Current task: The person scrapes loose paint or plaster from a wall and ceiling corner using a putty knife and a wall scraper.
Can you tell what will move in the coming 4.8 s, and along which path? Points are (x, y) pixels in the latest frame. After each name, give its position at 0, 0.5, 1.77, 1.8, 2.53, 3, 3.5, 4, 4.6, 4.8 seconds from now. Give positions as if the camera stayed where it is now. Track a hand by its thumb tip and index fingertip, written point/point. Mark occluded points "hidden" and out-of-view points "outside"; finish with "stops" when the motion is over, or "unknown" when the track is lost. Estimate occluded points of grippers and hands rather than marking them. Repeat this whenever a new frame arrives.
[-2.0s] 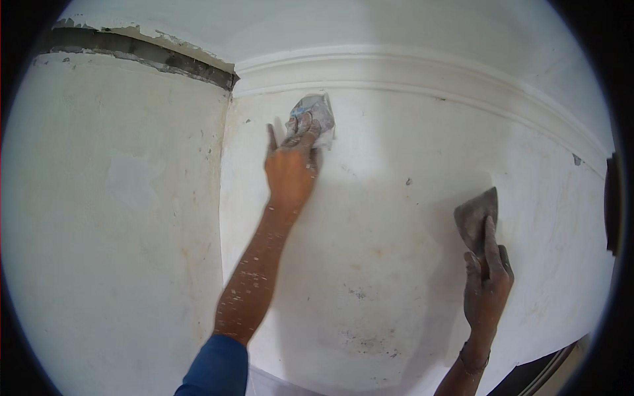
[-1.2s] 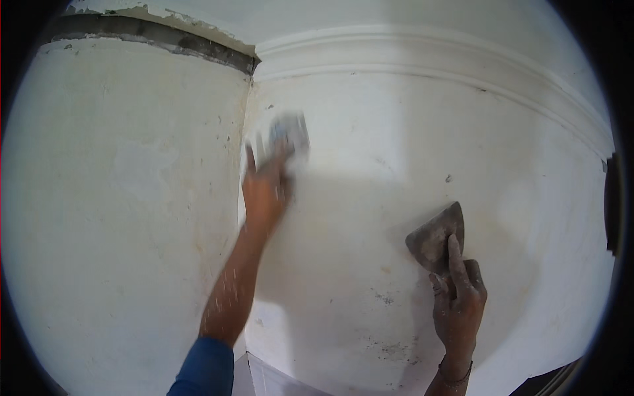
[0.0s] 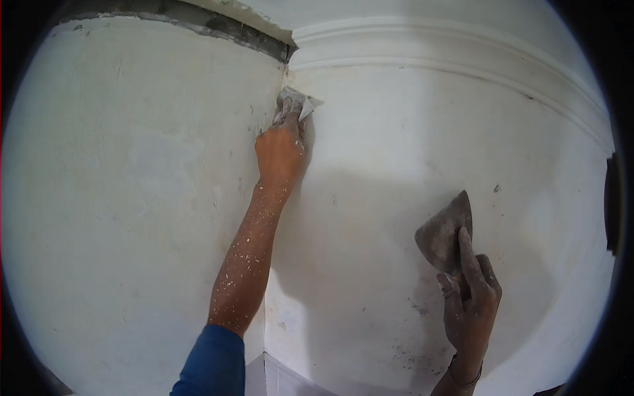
putty knife with wooden handle: (451, 246) (456, 258) (365, 195) (358, 191) (363, 188) (369, 198) (381, 192) (381, 206) (377, 191) (384, 196)
folded dusty sandpaper: (296, 104) (314, 202) (297, 221) (296, 219) (299, 214) (302, 214) (303, 218) (300, 214) (295, 209) (296, 210)
left hand: (294, 131)/(293, 110) (308, 235)/(321, 207) (295, 243)/(294, 217) (296, 243)/(295, 217) (298, 238)/(298, 212) (301, 242)/(300, 213) (298, 241)/(302, 217) (298, 244)/(300, 213) (293, 236)/(294, 208) (293, 236)/(295, 207)
right hand: (439, 274)/(464, 231) (447, 294)/(468, 247) (382, 204)/(390, 192) (384, 201)/(389, 186) (380, 205)/(384, 192) (383, 205)/(401, 205) (401, 210)/(387, 178) (407, 227)/(396, 194) (404, 213)/(398, 186) (408, 214)/(409, 192)

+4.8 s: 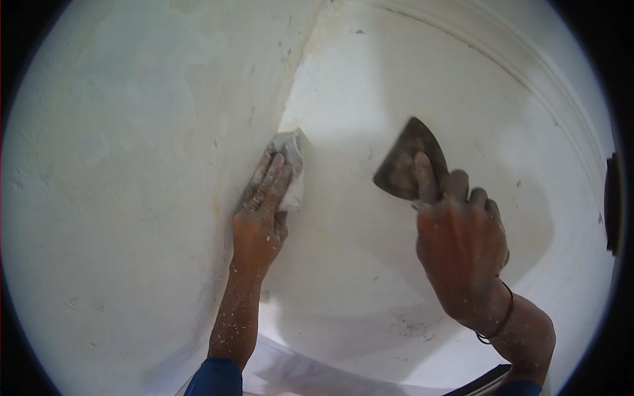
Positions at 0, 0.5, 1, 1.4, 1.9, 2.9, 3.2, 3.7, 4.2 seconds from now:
putty knife with wooden handle: (413, 169) (458, 169) (466, 191) (464, 176) (445, 192) (290, 350) (282, 363) (237, 356) hidden
folded dusty sandpaper: (288, 166) (324, 109) (325, 171) (290, 124) (293, 121) (327, 358) (304, 373) (253, 370) hidden
left hand: (278, 200)/(289, 164) (317, 155)/(338, 113) (314, 200)/(337, 170) (283, 166)/(293, 124) (282, 166)/(298, 119) (299, 356)/(303, 349) (286, 369)/(291, 359) (240, 362)/(247, 348) (218, 370)/(223, 364)
right hand: (439, 195)/(443, 171) (460, 206)/(471, 160) (461, 230)/(482, 182) (465, 220)/(486, 164) (441, 231)/(468, 180) (310, 372)/(319, 348) (336, 388)/(338, 375) outside outside

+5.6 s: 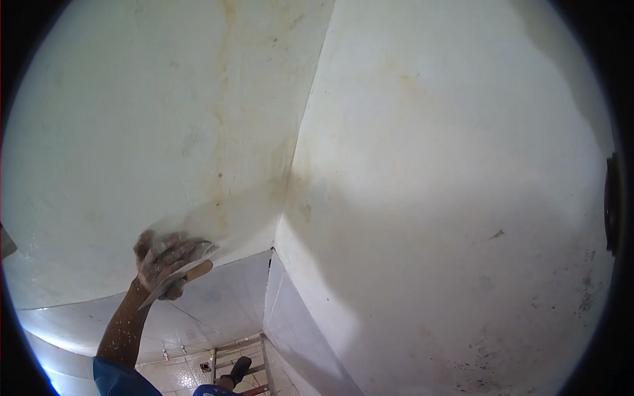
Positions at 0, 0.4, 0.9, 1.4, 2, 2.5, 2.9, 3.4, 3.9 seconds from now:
putty knife with wooden handle: (172, 282) (170, 280) (172, 263) (182, 260) (193, 249) (269, 364) outside outside (419, 380)
folded dusty sandpaper: (200, 249) (198, 246) (198, 235) (202, 236) (257, 315) (332, 389) outside (361, 333) (299, 157)
left hand: (182, 274)/(185, 260) (185, 268)/(189, 253) (182, 257)/(183, 253) (190, 259)/(191, 249) (199, 252)/(204, 226) (274, 376)/(285, 346) outside outside (292, 181)/(288, 132)
right hand: outside outside outside (278, 386)/(284, 384) outside/(297, 392) outside outside outside outside/(454, 385)

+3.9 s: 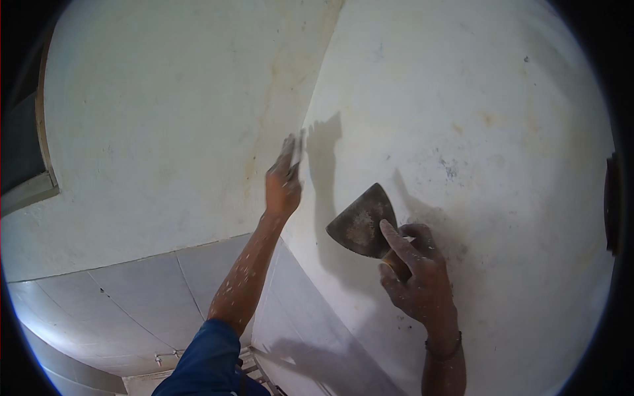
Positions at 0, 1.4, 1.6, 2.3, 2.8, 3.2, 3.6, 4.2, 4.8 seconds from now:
putty knife with wooden handle: (369, 229) (541, 203) (562, 178) (541, 171) (514, 211) (380, 242) (360, 263) (390, 263) (381, 208)
folded dusty sandpaper: (298, 150) (477, 93) (486, 121) (405, 139) (398, 150) (359, 268) (393, 288) (380, 313) (504, 252)
left hand: (294, 163)/(293, 138) (464, 113)/(485, 81) (467, 138)/(484, 93) (405, 154)/(399, 118) (388, 162)/(393, 130) (353, 280)/(363, 249) (375, 274)/(370, 251) (329, 310)/(344, 271) (336, 232)/(336, 215)
right hand: (386, 268)/(386, 222) (534, 269)/(559, 217) (571, 243)/(579, 192) (562, 200)/(570, 201) (534, 253)/(532, 222) (376, 283)/(409, 251) (392, 306)/(422, 273) (400, 268)/(402, 256) (507, 233)/(519, 223)

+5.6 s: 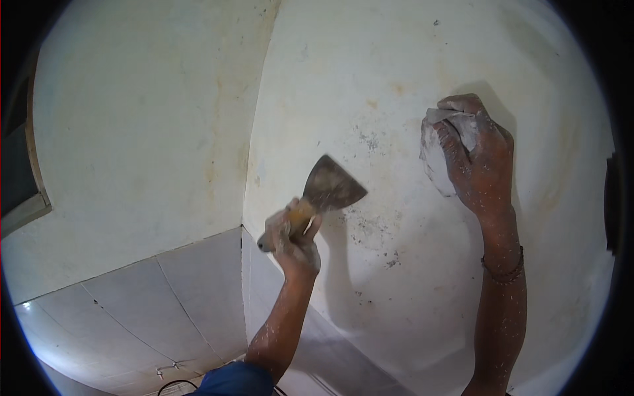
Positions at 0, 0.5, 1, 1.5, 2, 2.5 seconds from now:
putty knife with wooden handle: (321, 194) (333, 173) (340, 171) (345, 184) (352, 182) (357, 175)
folded dusty sandpaper: (443, 147) (435, 141) (408, 137) (406, 160) (413, 158) (420, 156)
left hand: (281, 221)/(291, 210) (285, 201)/(296, 189) (287, 195)/(297, 184) (292, 208)/(302, 197) (304, 209)/(313, 198) (308, 207)/(315, 196)
right hand: (444, 120)/(447, 104) (435, 118)/(436, 101) (395, 126)/(404, 92) (404, 196)/(398, 136) (427, 189)/(407, 150) (438, 176)/(420, 148)

